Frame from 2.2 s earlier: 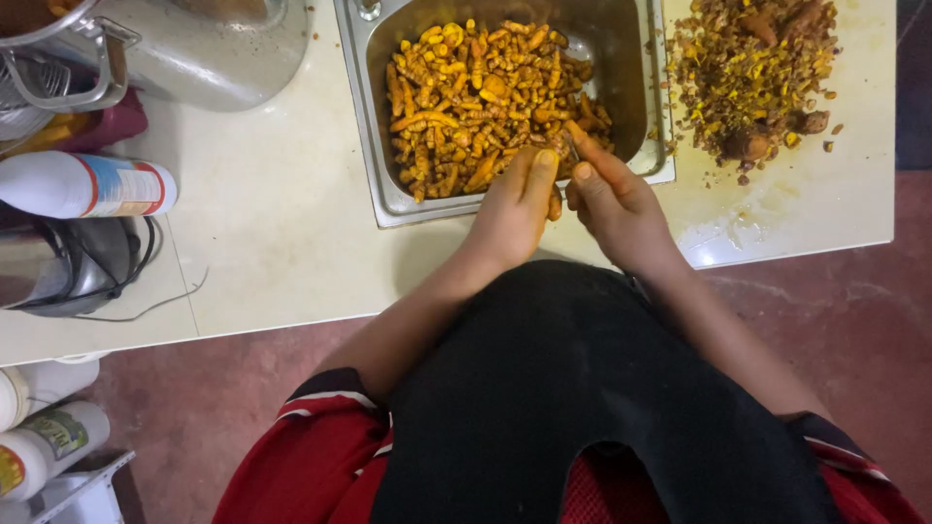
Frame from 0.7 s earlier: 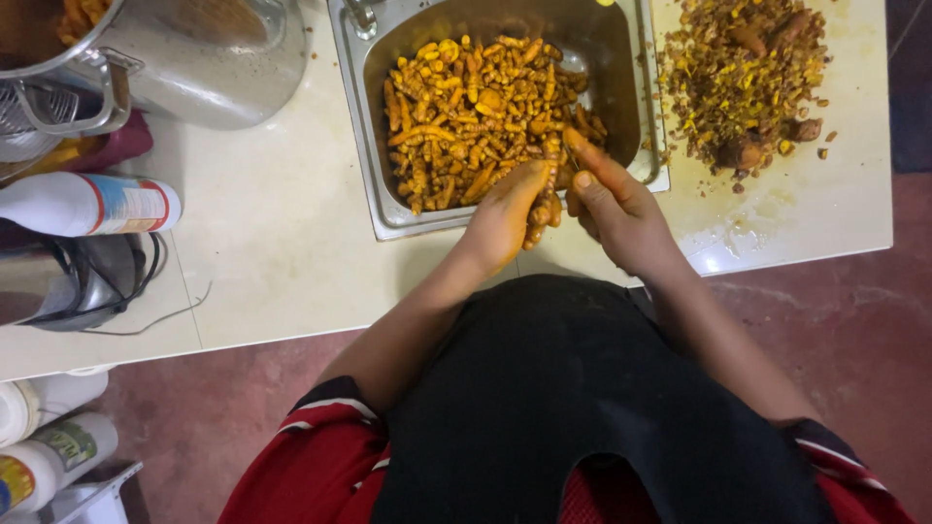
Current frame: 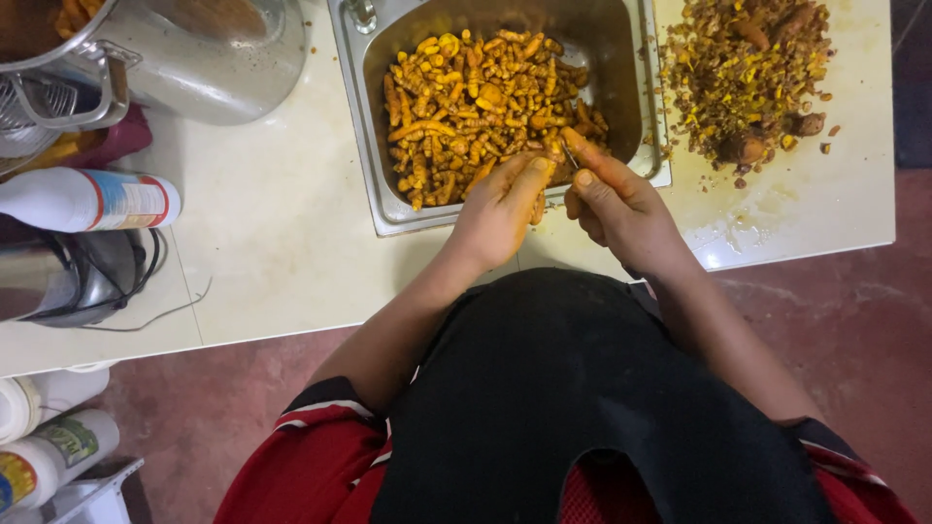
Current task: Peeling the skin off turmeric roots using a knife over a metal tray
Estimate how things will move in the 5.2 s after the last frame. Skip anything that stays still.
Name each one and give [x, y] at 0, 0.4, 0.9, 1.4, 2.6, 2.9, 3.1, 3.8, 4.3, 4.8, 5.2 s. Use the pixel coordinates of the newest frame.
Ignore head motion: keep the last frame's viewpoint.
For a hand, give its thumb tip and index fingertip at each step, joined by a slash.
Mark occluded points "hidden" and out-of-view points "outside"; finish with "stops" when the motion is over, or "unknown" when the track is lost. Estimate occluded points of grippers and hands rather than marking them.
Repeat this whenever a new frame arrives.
small black-handled knife: [569, 156] [569, 158] [563, 177] [569, 179] [564, 169] [617, 241] [705, 212] [556, 169] [561, 185] [702, 219] [634, 212]
knobby turmeric root: [543, 178] [548, 161] [538, 173] [537, 174] [548, 158] [554, 157] [536, 170] [543, 161] [538, 176] [515, 163] [527, 154]
left hand: [533, 157]/[555, 154] [546, 170]/[537, 151] [529, 178]/[528, 160] [534, 163]/[538, 194] [546, 168]/[555, 159] [546, 154]/[553, 156] [533, 157]/[545, 157] [540, 154]/[553, 137] [534, 156]/[551, 184] [511, 146]/[523, 130] [519, 126]/[548, 122]
right hand: [583, 176]/[568, 139] [578, 174]/[564, 138] [577, 189]/[559, 151] [583, 189]/[566, 139] [567, 188]/[563, 143] [606, 152]/[593, 114] [716, 102]/[740, 53] [555, 181]/[550, 142] [569, 199]/[553, 159] [693, 132]/[714, 73] [586, 184]/[577, 146]

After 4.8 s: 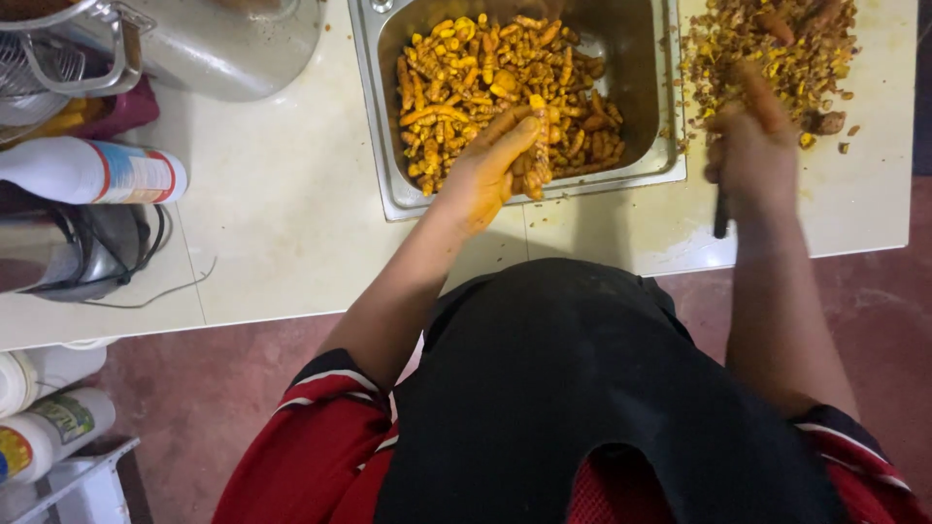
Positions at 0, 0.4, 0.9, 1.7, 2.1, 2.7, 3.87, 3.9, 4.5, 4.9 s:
small black-handled knife: [722, 213] [655, 203] [556, 188] [573, 171] [577, 199] [568, 171] [583, 182] [583, 182] [561, 190] [556, 169]
knobby turmeric root: [536, 148] [551, 138] [561, 144] [565, 137] [569, 134] [570, 131] [563, 131] [564, 129] [577, 146] [548, 129]
left hand: [533, 130]/[545, 115] [545, 108]/[574, 106] [554, 111]/[584, 111] [550, 94]/[577, 104] [568, 102]/[593, 107] [560, 98]/[586, 97] [567, 84]/[576, 117] [572, 86]/[579, 118] [595, 110]/[599, 135] [535, 90]/[560, 113]
right hand: [718, 124]/[743, 63] [610, 171]/[602, 132] [569, 207]/[559, 172] [587, 182]/[580, 155] [578, 198]/[565, 168] [576, 191]/[573, 159] [604, 186]/[590, 154] [590, 199]/[574, 164] [577, 208]/[570, 185] [565, 183]/[554, 156]

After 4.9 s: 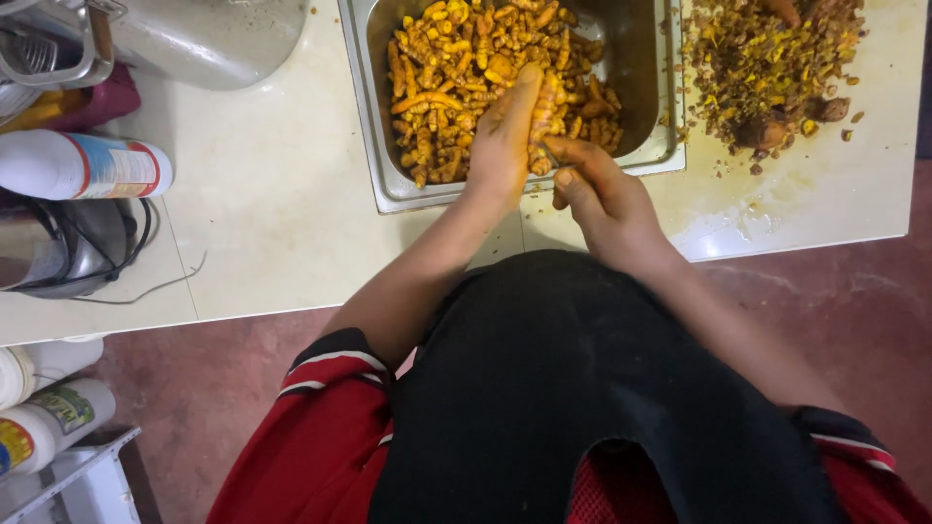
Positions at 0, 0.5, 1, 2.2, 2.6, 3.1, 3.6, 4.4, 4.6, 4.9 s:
small black-handled knife: [553, 162] [724, 211] [607, 126] [606, 114] [604, 131] [608, 129] [609, 125] [597, 114] [594, 112] [632, 141]
knobby turmeric root: [545, 119] [546, 99] [561, 109] [559, 121] [561, 123] [566, 127] [571, 127] [530, 112] [549, 114] [549, 114]
left hand: [531, 78]/[557, 102] [516, 70]/[536, 53] [562, 124]/[563, 88] [569, 128]/[558, 105] [558, 131]/[548, 108] [557, 131]/[552, 119] [555, 120]/[564, 118] [515, 38]/[536, 82] [537, 31]/[569, 82] [529, 36]/[557, 76]
right hand: [563, 176]/[551, 148] [744, 89]/[780, 39] [605, 152]/[613, 83] [618, 148]/[613, 95] [606, 146]/[601, 91] [612, 155]/[601, 107] [613, 153]/[608, 104] [647, 112]/[629, 94] [559, 160]/[603, 143] [542, 160]/[584, 155]

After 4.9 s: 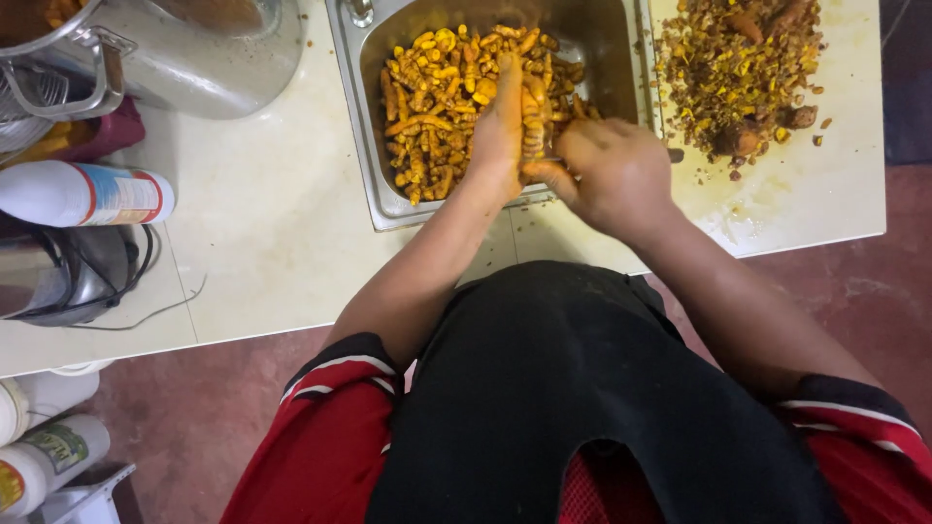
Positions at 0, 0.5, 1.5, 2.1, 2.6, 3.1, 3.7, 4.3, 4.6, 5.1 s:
small black-handled knife: [612, 150] [610, 155] hidden hidden hidden hidden [609, 171] [636, 156] [640, 151] [719, 87]
knobby turmeric root: [533, 128] [535, 129] [529, 128] [530, 134] [534, 133] [529, 130] [532, 129] [532, 139] [534, 139] [508, 131]
left hand: [510, 58]/[539, 93] [508, 55]/[535, 105] [489, 60]/[534, 105] [502, 64]/[547, 110] [511, 67]/[548, 125] [495, 70]/[523, 131] [514, 72]/[527, 70] [519, 76]/[535, 125] [521, 75]/[544, 82] [499, 103]/[517, 111]
right hand: [528, 170]/[568, 165] [528, 173]/[566, 158] [529, 182]/[560, 175] [525, 191]/[555, 181] [531, 194]/[559, 174] [582, 146]/[590, 158] [567, 171]/[594, 159] [532, 181]/[569, 173] [534, 175]/[572, 162] [717, 77]/[723, 110]

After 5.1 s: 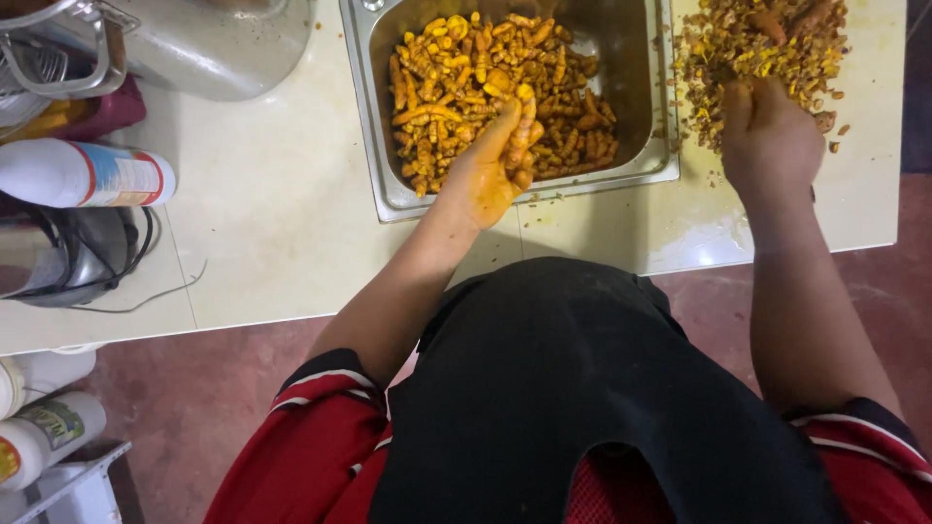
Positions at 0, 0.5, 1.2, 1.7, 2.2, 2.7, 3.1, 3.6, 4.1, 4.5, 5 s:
small black-handled knife: [740, 90] [584, 115] [641, 163] [629, 159] [591, 133] [576, 142] [630, 160] [626, 165] [634, 173] stops
knobby turmeric root: [521, 128] [553, 141] stops
left hand: [514, 99]/[531, 107] [550, 103]/[557, 92] [548, 93]/[570, 90] [544, 94]/[575, 99] [548, 98]/[569, 92] [556, 95]/[577, 95] [547, 100]/[567, 107] [541, 95]/[560, 97] [550, 92]/[567, 99] [543, 94]/[569, 97] [547, 102]/[563, 99]
right hand: [739, 80]/[742, 114] [542, 198]/[587, 123] [535, 185]/[570, 176] [540, 194]/[595, 164] [540, 196]/[597, 136] [533, 200]/[587, 143] [536, 200]/[572, 134] [540, 194]/[581, 159] [533, 188]/[570, 186] stops

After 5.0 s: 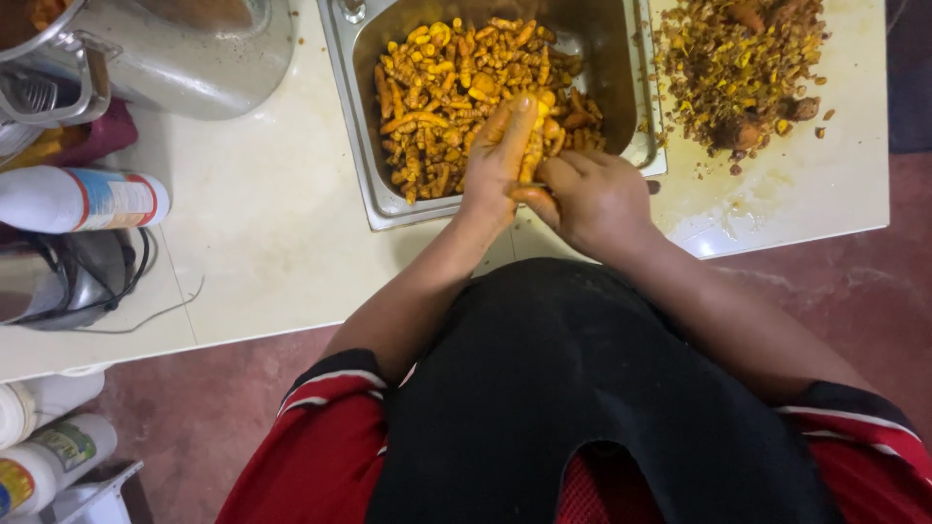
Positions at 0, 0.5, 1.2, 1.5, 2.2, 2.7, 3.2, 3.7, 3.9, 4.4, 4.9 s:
small black-handled knife: [619, 175] [621, 167] [616, 172] [644, 149] [704, 100] [744, 68] [568, 147] [579, 129] [573, 129] [633, 163] [627, 174]
knobby turmeric root: [536, 138] [535, 134] [529, 133] [529, 134] [527, 131] [508, 132] [536, 131] [544, 137] [544, 137] [543, 144] [541, 145]
left hand: [527, 105]/[544, 101] [515, 95]/[540, 100] [503, 97]/[531, 96] [500, 101]/[534, 103] [510, 85]/[523, 110] [486, 89]/[522, 89] [526, 91]/[553, 87] [540, 91]/[559, 92] [533, 88]/[558, 92] [533, 101]/[560, 102] [542, 104]/[568, 108]
right hand: [515, 195]/[552, 188] [519, 194]/[552, 181] [519, 192]/[556, 182] [523, 190]/[567, 170] [525, 186]/[551, 171] [718, 93]/[724, 92] [574, 171]/[574, 106] [535, 196]/[580, 129] [530, 195]/[584, 138] [527, 197]/[581, 158] [531, 198]/[577, 169]

